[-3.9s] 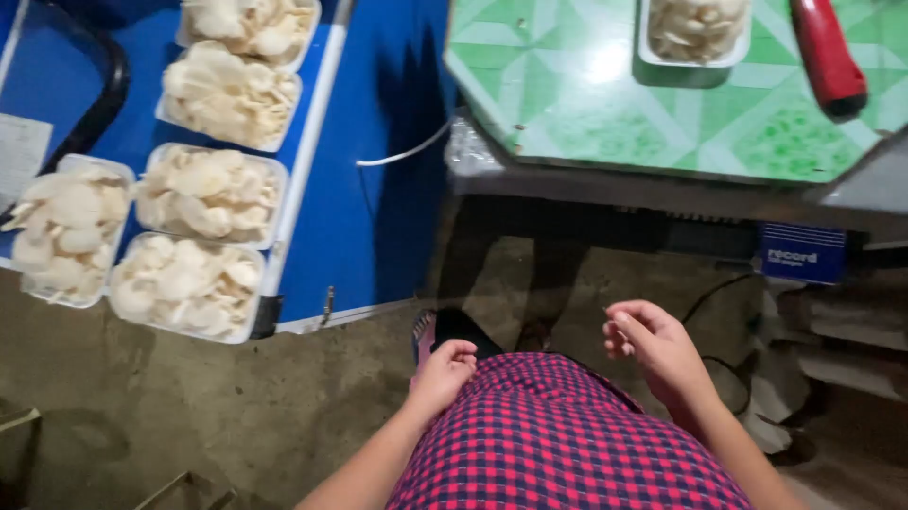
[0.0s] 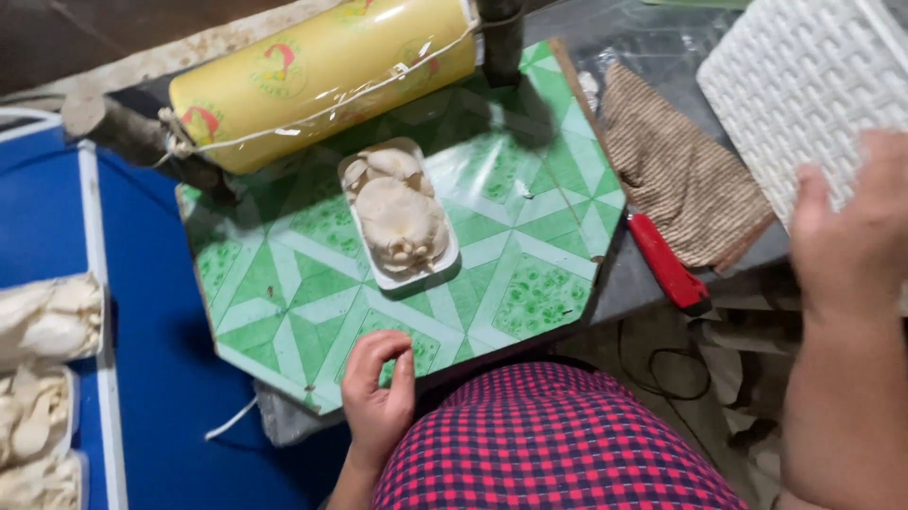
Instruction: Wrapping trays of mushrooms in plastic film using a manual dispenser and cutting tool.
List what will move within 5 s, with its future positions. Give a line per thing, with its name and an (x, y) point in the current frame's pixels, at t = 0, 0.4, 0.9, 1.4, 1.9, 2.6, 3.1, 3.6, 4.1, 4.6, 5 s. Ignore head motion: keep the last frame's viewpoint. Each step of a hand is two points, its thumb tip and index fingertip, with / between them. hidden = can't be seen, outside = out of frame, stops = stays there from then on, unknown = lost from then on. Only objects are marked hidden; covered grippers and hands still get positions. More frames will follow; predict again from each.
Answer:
white tray of mushrooms: (399, 215) (399, 215) (399, 207) (418, 248) (423, 289) (421, 292) (413, 296) stops
yellow roll of plastic film: (326, 78) (326, 78) (326, 78) (326, 78) (326, 78) (326, 78) (326, 78) (326, 78) (326, 78) (326, 78) (335, 125)
sheet of clear plastic film: hidden hidden hidden hidden hidden hidden hidden hidden hidden (359, 100) (361, 120)
white woven plastic tray: (809, 99) (757, 125) hidden hidden hidden hidden hidden hidden hidden hidden hidden
left hand: (406, 350)/(413, 344) (392, 342)/(397, 339) (376, 282)/(368, 262) (401, 326)/(392, 299) (406, 368)/(395, 337) (405, 372)/(393, 338) (321, 356)/(297, 323) (208, 185)/(258, 187) (211, 144)/(270, 154) (241, 153)/(254, 166) (227, 183)/(241, 206)
right hand: (770, 176)/(804, 147) (658, 142)/(664, 136) (503, 223)/(492, 208) (476, 289)/(470, 267) (482, 335)/(476, 307) (482, 336)/(474, 309) (536, 263)/(531, 230) (468, 79)/(459, 98) (449, 50)/(431, 80) (449, 54)/(457, 74) (472, 69)/(480, 85)

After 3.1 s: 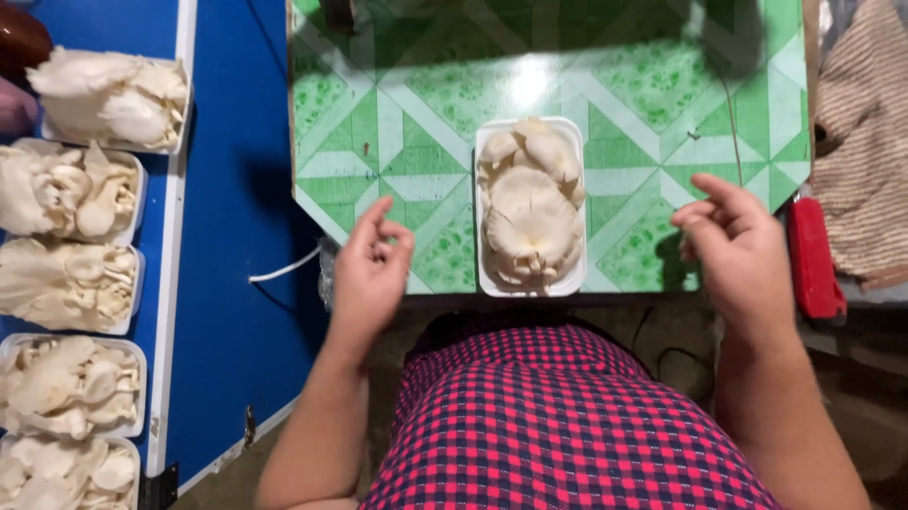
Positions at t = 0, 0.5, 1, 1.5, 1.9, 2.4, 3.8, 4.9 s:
sheet of clear plastic film: hidden hidden hidden outside outside (563, 124) (531, 196) (534, 129)
left hand: (410, 238)/(389, 195) outside/(398, 16) outside outside outside/(390, 24) (347, 204)/(353, 258) (428, 326)/(430, 336) (421, 343)/(408, 334)
right hand: (686, 215)/(693, 176) outside outside outside outside (784, 193)/(781, 243) (627, 326)/(619, 340) (806, 249)/(847, 229)

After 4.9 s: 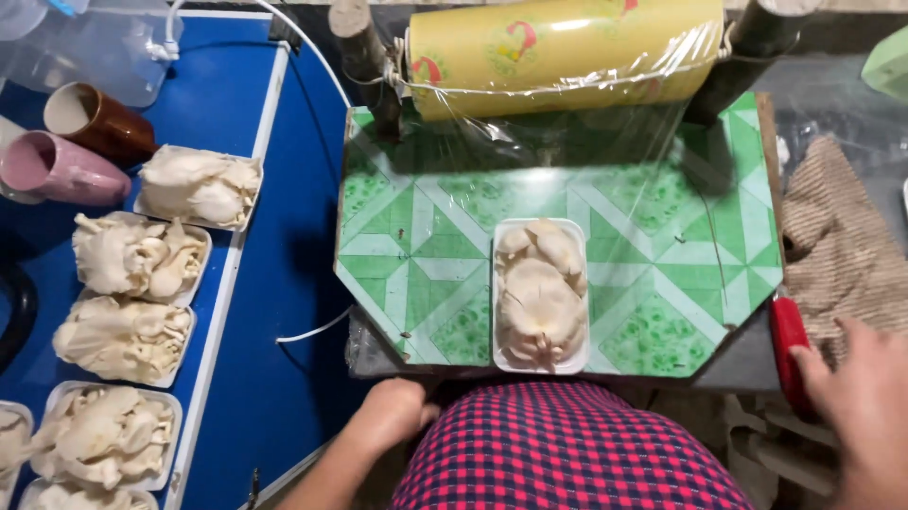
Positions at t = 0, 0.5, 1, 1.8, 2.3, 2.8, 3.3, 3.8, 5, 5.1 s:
white tray of mushrooms: (541, 295) (541, 295) (541, 295) (541, 295) (541, 295) (541, 295) (541, 295) (544, 295) (610, 346) (619, 347)
red utility knife: (790, 347) (794, 329) (679, 233) (524, 88) (737, 60) (820, 88) (710, 214) (737, 240) stops
sheet of clear plastic film: (546, 234) (546, 234) (554, 229) (549, 247) (551, 238) (543, 242) (540, 257) (542, 270) (603, 321) (616, 321)
left hand: (434, 415)/(421, 406) (419, 133)/(424, 129) (439, 118)/(442, 118) (432, 127)/(435, 126) (431, 127)/(431, 128) (437, 140)/(436, 140) (429, 147)/(434, 147) (488, 308)/(493, 288) (548, 331)/(583, 336) (558, 332)/(591, 334)
right hand: (793, 349)/(829, 333) (801, 366)/(813, 338) (669, 232)/(658, 195) (550, 87)/(536, 86) (812, 65)/(773, 59) (838, 95)/(816, 82) (719, 241)/(732, 209) (593, 308)/(590, 291) (677, 346)/(617, 299) (694, 347)/(620, 300)

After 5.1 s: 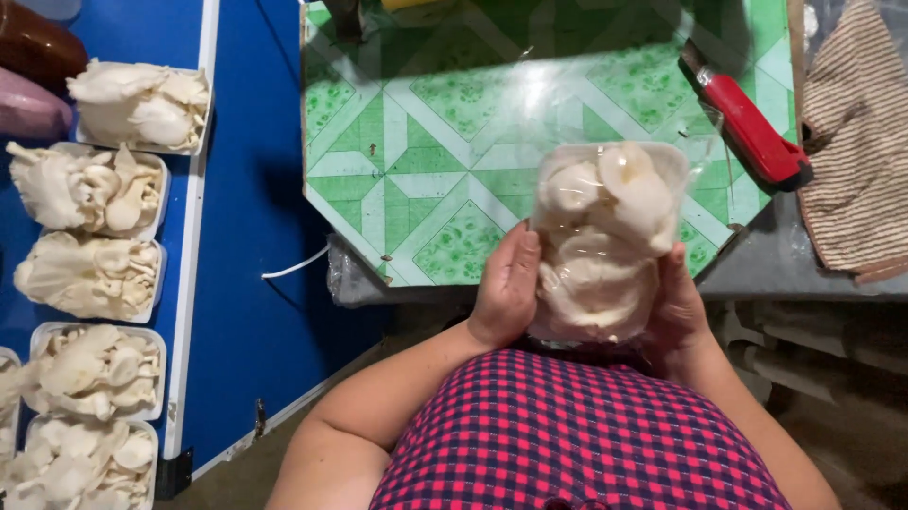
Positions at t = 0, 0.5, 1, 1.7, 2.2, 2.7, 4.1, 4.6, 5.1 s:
white tray of mushrooms: (603, 244) (629, 240) (628, 231) (599, 250) (588, 263) (553, 231) (492, 235) (485, 241) (485, 242)
sheet of clear plastic film: (606, 227) (625, 230) (620, 224) (599, 233) (587, 240) (554, 220) (499, 232) (506, 238) (506, 236)
left hand: (535, 233)/(573, 233) (570, 211)/(580, 196) (495, 180)/(516, 178) (571, 205)/(577, 198) (552, 189)/(555, 172) (551, 217)/(544, 209) (471, 221)/(480, 207) (464, 226)/(471, 211) (469, 231)/(471, 212)
right hand: (685, 234)/(606, 195) (683, 218)/(608, 206) (681, 221)/(614, 208) (653, 231)/(596, 222) (646, 207)/(581, 223) (594, 208)/(566, 235) (619, 207)/(598, 207) (613, 219)/(631, 200) (608, 193)/(592, 205)

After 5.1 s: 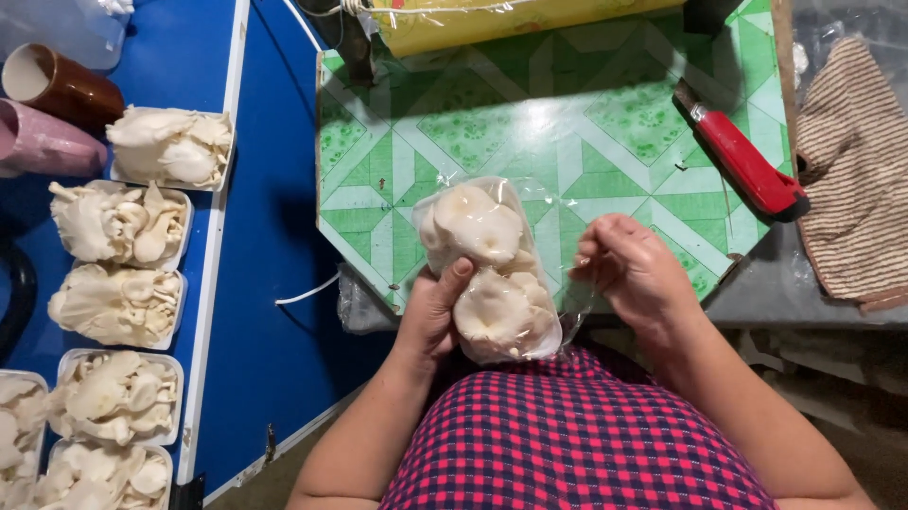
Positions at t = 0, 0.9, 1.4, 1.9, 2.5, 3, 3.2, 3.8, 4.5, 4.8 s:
white tray of mushrooms: (488, 269) (548, 296) (482, 234) (523, 224) (517, 230) stops
sheet of clear plastic film: (508, 264) (547, 281) (476, 207) (503, 227) (517, 227) stops
left hand: (472, 259)/(475, 240) (537, 292)/(538, 267) (484, 257)/(483, 218) (507, 238)/(516, 207) (569, 258)/(539, 179) (571, 235)/(553, 194) (567, 229)/(552, 193) (564, 217)/(553, 192) (560, 213)/(553, 193) (558, 212)/(553, 191)
right hand: (607, 222)/(591, 233) (551, 228)/(550, 227) (538, 256)/(532, 245) (582, 208)/(577, 181) (628, 241)/(643, 198) (641, 242)/(672, 199) (633, 196)/(637, 207) (620, 172)/(637, 190) (612, 224)/(581, 216) (599, 229)/(618, 224)

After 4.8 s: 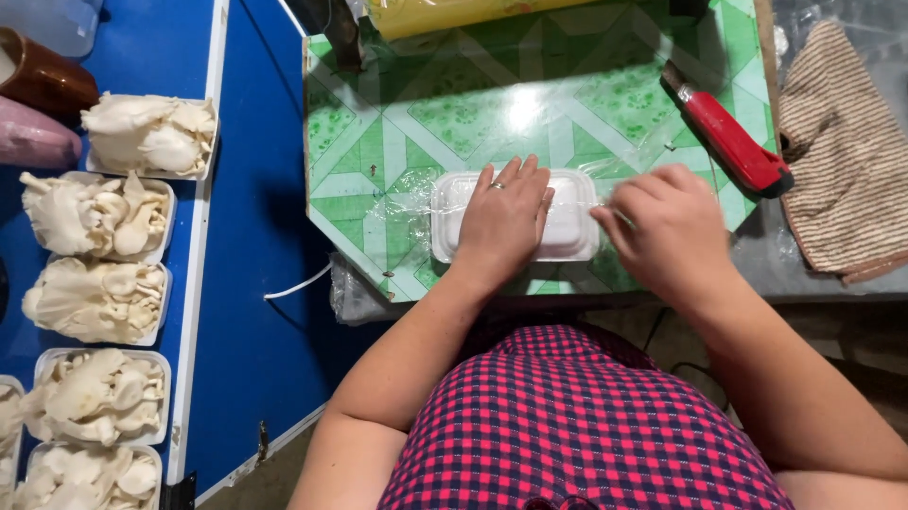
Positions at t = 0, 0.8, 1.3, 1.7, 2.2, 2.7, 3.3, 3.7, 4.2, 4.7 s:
right hand: (594, 207)/(613, 202) (604, 212)/(650, 211) (682, 217)/(682, 200) (733, 206)/(730, 192) (597, 259)/(608, 256) (592, 282)/(603, 275) (685, 151)/(700, 150) (690, 191)/(690, 193) (702, 212)/(685, 173) (774, 160)/(779, 169)

